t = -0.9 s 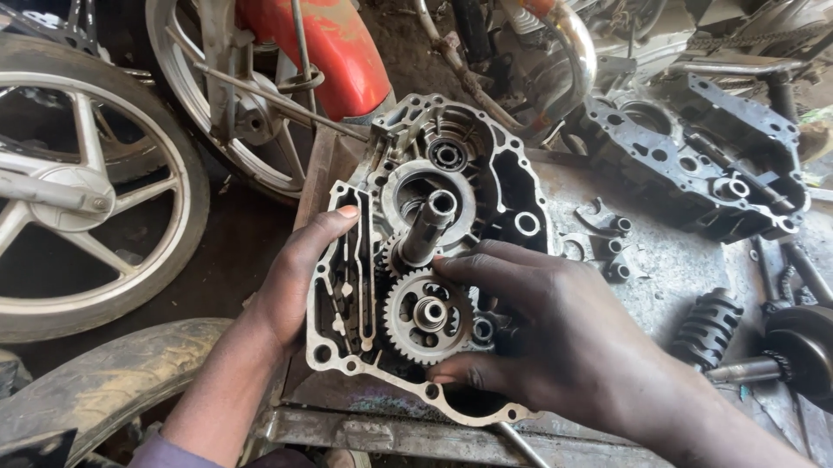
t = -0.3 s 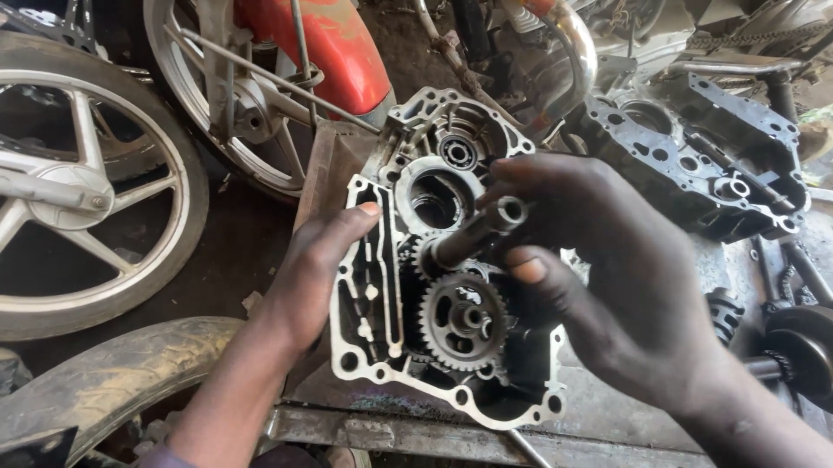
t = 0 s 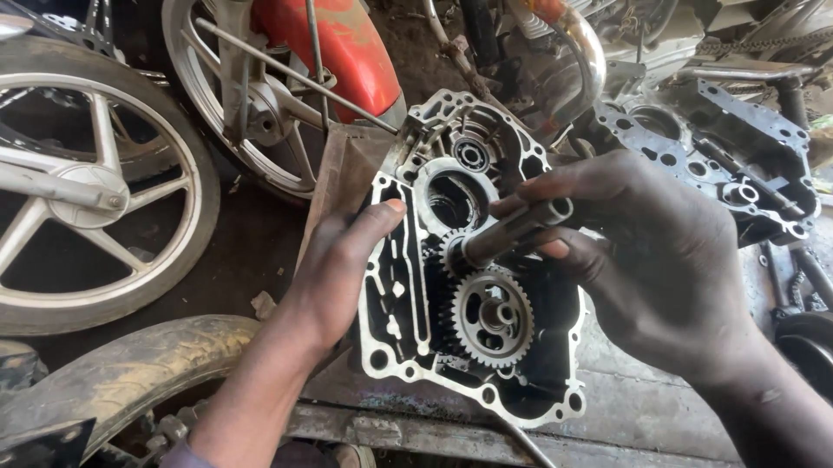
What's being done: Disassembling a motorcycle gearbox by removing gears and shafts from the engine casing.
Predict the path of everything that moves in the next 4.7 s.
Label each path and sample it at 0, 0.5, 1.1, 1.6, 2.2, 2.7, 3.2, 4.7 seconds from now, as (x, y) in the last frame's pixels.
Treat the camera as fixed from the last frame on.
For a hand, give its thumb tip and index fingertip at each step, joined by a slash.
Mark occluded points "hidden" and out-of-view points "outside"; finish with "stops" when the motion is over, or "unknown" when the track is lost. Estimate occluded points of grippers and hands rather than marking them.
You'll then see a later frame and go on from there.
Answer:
silver engine casing half: (471, 260) (477, 259) (476, 258) (471, 261) (463, 257) (463, 256) (462, 258) (449, 279)
long steel gear shaft: (510, 231) (522, 224) (516, 226) (516, 228) (500, 225) (506, 222) (502, 227) (439, 249)
large slotted steel gear: (492, 317) (499, 313) (497, 317) (492, 318) (477, 311) (478, 309) (475, 312) (431, 330)
left hand: (400, 202)/(409, 184) (406, 196)/(435, 204) (404, 198)/(435, 187) (404, 202)/(440, 201) (397, 194)/(422, 223) (400, 190)/(436, 206) (398, 196)/(437, 202) (418, 197)/(431, 229)
right hand: (543, 245)/(538, 188) (505, 220)/(500, 217) (506, 245)/(504, 211) (530, 250)/(485, 217) (469, 223)/(508, 243) (487, 257)/(497, 206) (508, 260)/(475, 222) (563, 223)/(546, 243)

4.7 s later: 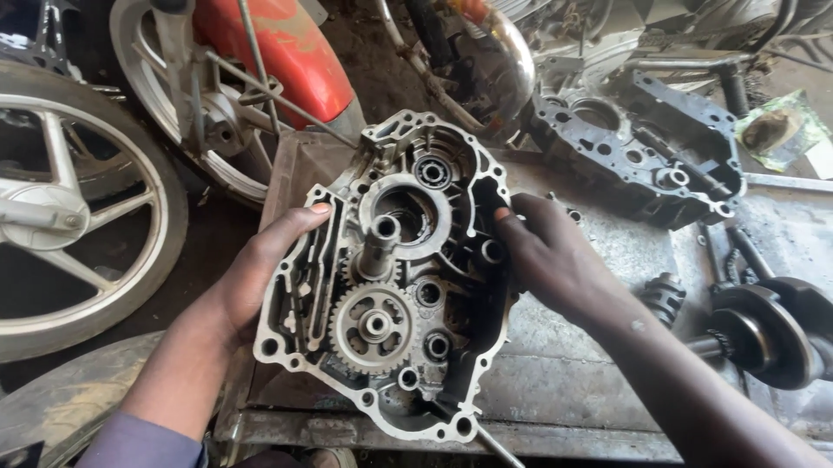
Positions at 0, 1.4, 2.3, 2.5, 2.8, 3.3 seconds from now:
silver engine casing half: (391, 276) (400, 282) (406, 226) (384, 232) stops
long steel gear shaft: (379, 247) (394, 252) (387, 143) (359, 158) (354, 157) (351, 159)
large slotted steel gear: (374, 326) (388, 331) (347, 216) (327, 235) stops
left hand: (344, 198)/(372, 229) (291, 304)/(293, 273) (300, 214)/(284, 228) (303, 218)/(297, 232) (302, 215)/(293, 238) (304, 215)/(322, 216)
right hand: (497, 215)/(488, 235) (501, 208)/(500, 251) (503, 218)/(500, 244) (485, 218)/(478, 244) (489, 207)/(486, 243) (534, 237)/(533, 248)

